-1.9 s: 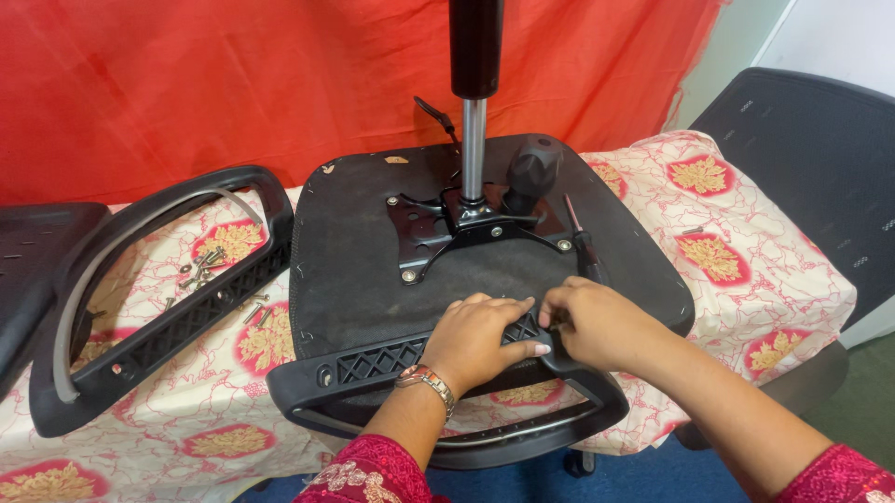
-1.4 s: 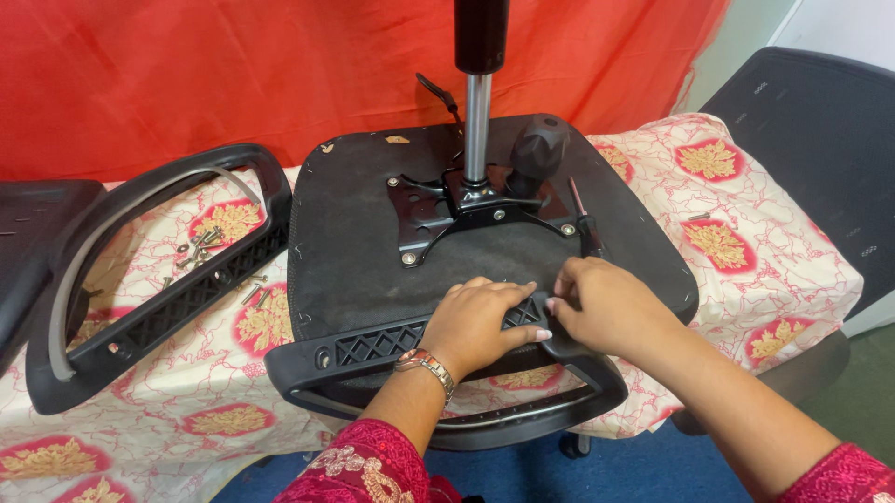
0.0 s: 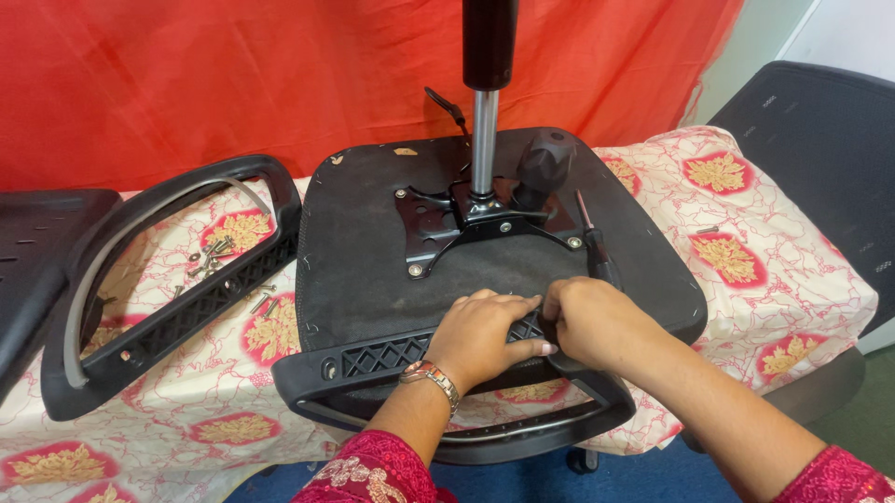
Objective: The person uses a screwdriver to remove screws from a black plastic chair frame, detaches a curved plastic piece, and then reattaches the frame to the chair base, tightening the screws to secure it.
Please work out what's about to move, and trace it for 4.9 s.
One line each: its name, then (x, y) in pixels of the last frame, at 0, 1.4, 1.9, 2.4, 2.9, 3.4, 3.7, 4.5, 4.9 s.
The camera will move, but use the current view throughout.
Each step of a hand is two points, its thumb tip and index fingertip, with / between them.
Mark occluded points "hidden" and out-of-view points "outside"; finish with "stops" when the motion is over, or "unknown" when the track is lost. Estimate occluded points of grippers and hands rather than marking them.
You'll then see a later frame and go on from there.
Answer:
small metal screw: hidden hidden hidden (528, 294) (426, 255) (255, 242) hidden hidden hidden
left hand: (553, 352)/(537, 300) (554, 353)/(538, 299) (555, 353)/(538, 300) (525, 304)/(524, 291) (428, 259)/(426, 253) (257, 247)/(250, 242) (202, 263)/(194, 265) (235, 253)/(236, 239) (357, 376)/(359, 330)
right hand: (558, 325)/(555, 316) (558, 321)/(574, 313) (573, 323)/(561, 306) (537, 291)/(537, 280) (471, 335)/(500, 314) (465, 326)/(509, 314) (470, 328)/(514, 315) (465, 334)/(515, 324) (468, 349)/(505, 316)

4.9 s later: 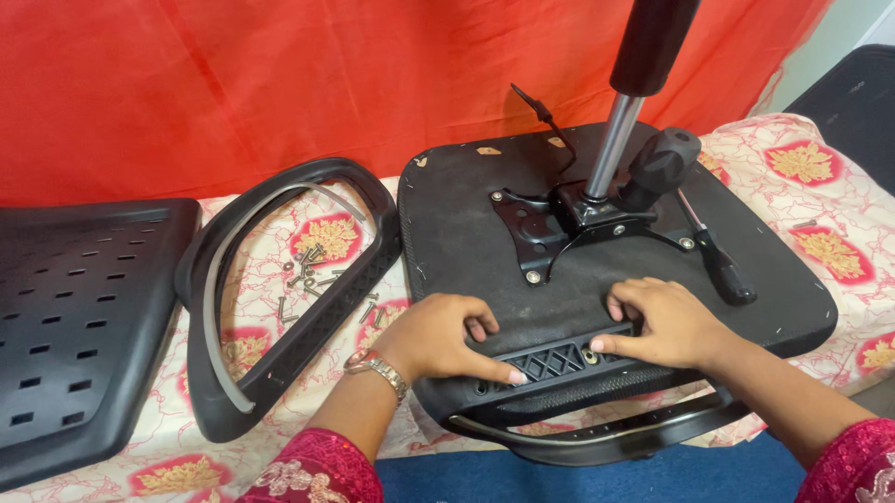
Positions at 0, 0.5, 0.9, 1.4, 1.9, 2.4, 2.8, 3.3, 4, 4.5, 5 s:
black plastic loop armrest: (571, 358) (581, 359) (584, 357) (572, 327) (523, 228) (518, 171) (499, 119) (390, 50) (374, 112) (451, 217) (477, 248)
left hand: (513, 384)/(488, 335) (535, 399)/(518, 351) (537, 396)/(520, 348) (520, 356)/(505, 311) (414, 202)/(395, 191) (451, 246)/(421, 236) (404, 213)/(382, 205) (334, 190)/(314, 185) (281, 208)/(287, 182) (265, 233)/(290, 202) (311, 249)/(315, 213)
right hand: (595, 351)/(625, 317) (608, 401)/(603, 324) (604, 389)/(598, 328) (587, 353)/(582, 294) (577, 266)/(586, 246) (570, 211)/(580, 235) (552, 153)/(546, 179) (588, 92)/(562, 132) (587, 129)/(549, 100) (572, 154)/(548, 131) (551, 149)/(540, 144)

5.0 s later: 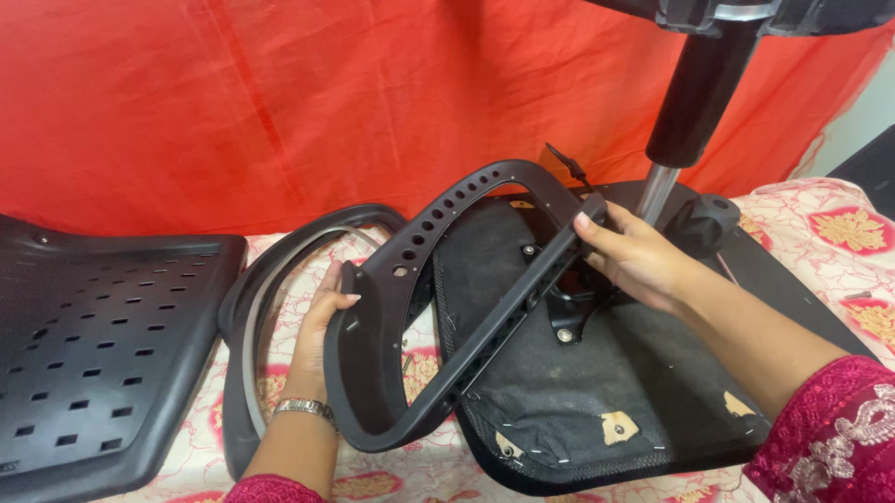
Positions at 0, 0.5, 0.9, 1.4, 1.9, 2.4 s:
black plastic loop armrest: (506, 312) (523, 322) (534, 330) (558, 319) (568, 319) (571, 319)
black-handled screwdriver: (727, 272) (727, 272) (727, 272) (727, 272) (749, 298) (748, 296)
left hand: (344, 299)/(349, 262) (372, 307)/(353, 269) (392, 312)/(359, 273) (423, 305)/(380, 284) (427, 295)/(438, 294) (433, 297)/(450, 303)
right hand: (583, 215)/(572, 207) (578, 230)/(565, 223) (577, 238)/(563, 225) (611, 260)/(604, 244) (728, 333)/(756, 295) (724, 278)/(733, 280)

